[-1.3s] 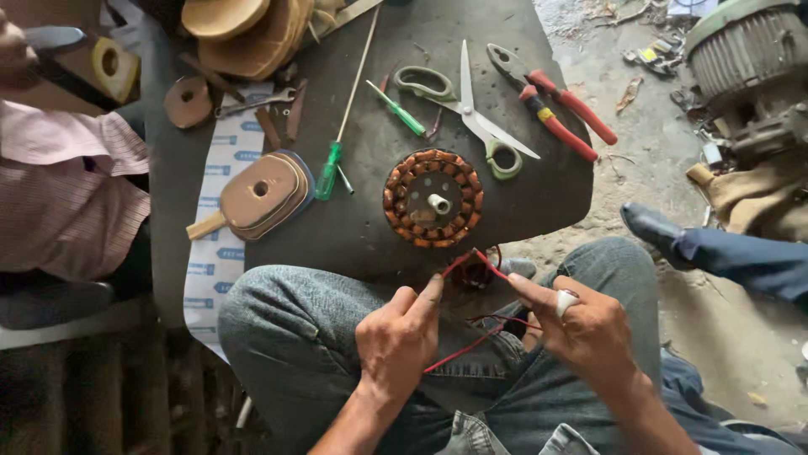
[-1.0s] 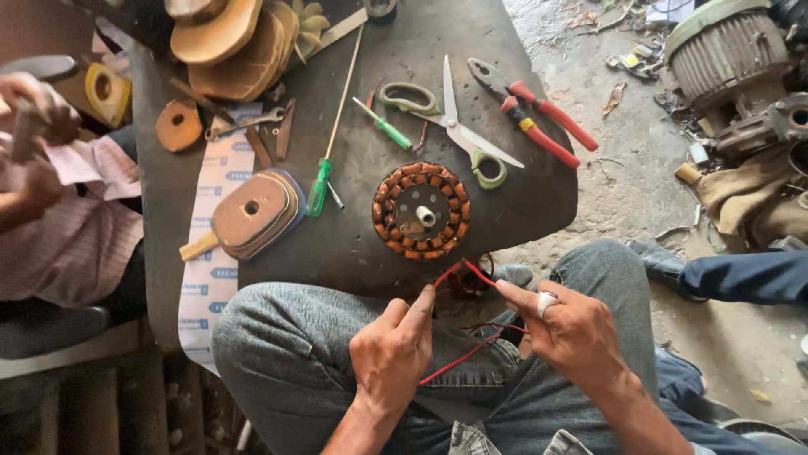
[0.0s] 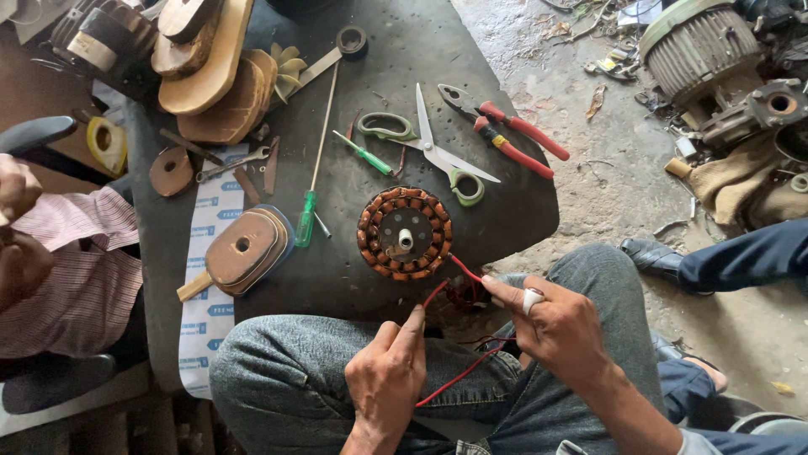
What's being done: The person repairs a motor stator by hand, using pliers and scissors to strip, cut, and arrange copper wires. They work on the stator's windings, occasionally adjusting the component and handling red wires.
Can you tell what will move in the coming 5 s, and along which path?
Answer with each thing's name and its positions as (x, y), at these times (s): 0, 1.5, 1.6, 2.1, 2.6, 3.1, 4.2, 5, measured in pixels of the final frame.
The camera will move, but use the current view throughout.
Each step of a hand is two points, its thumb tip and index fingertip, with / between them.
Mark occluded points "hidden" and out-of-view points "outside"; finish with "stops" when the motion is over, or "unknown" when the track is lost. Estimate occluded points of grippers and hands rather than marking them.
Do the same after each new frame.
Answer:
red wire leads: (460, 375) (452, 379) (451, 379) (435, 373) (423, 381) (429, 378) (427, 387) (430, 367)
left hand: (420, 330)/(419, 304) (422, 333)/(421, 308) (422, 332)/(421, 307) (399, 336)/(390, 315) (380, 331)/(370, 308) (384, 320)/(381, 304) (391, 324)/(386, 302) (382, 319)/(376, 294)
right hand: (508, 305)/(485, 277) (501, 299)/(479, 275) (501, 299)/(478, 274) (503, 312)/(492, 286) (470, 344)/(460, 316) (487, 339)/(479, 312) (505, 335)/(499, 308) (486, 336)/(478, 309)

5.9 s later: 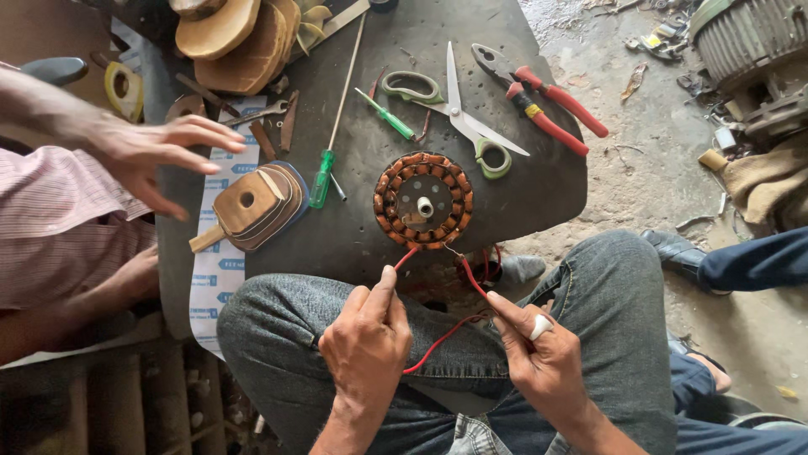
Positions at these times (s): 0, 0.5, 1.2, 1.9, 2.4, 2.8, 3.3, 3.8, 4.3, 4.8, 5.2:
red wire leads: (439, 341) (437, 356) (434, 355) (439, 342) (437, 340) (446, 351) (395, 305) (367, 289) (354, 287) (364, 273) (368, 273)
green-handled scissors: (453, 111) (453, 111) (453, 111) (453, 111) (453, 111) (453, 111) (453, 111) (449, 87) (491, 299) (467, 290) (463, 291)
left hand: (394, 293)/(390, 268) (398, 293)/(398, 276) (395, 293)/(394, 273) (397, 289)/(392, 265) (407, 293)/(404, 268) (419, 312)/(415, 290) (399, 311)/(404, 297) (360, 295)/(367, 287) (413, 279)/(354, 273) (429, 262)/(368, 266) (432, 261)/(369, 265)
right hand: (495, 322)/(492, 293) (506, 310)/(502, 277) (503, 323)/(498, 295) (497, 319)/(494, 291) (497, 318)/(491, 291) (511, 319)/(508, 290) (486, 255)/(485, 245) (490, 126)/(477, 90) (480, 307)/(487, 288) (459, 294)/(461, 282) (457, 297)/(457, 281)

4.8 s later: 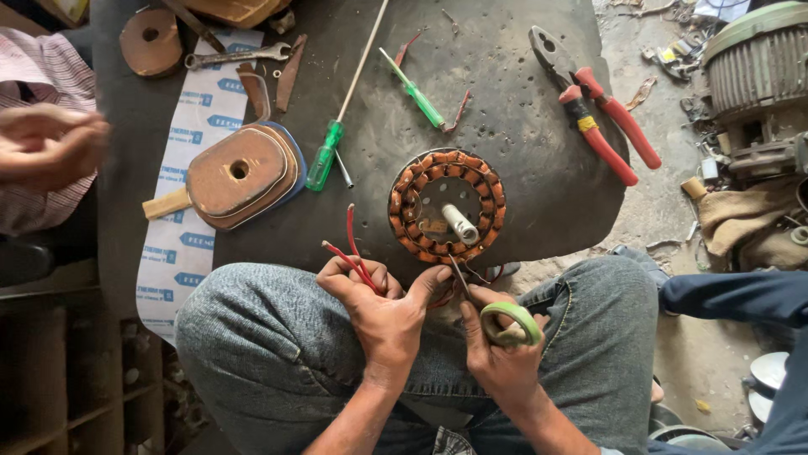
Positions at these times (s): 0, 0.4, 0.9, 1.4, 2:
green-handled scissors: (484, 311) (479, 310) (478, 310) (472, 310) (468, 314)
right hand: (464, 305)/(468, 292) (461, 307)/(466, 292) (463, 306)/(468, 292) (466, 311)/(469, 290) (465, 322)/(468, 293)

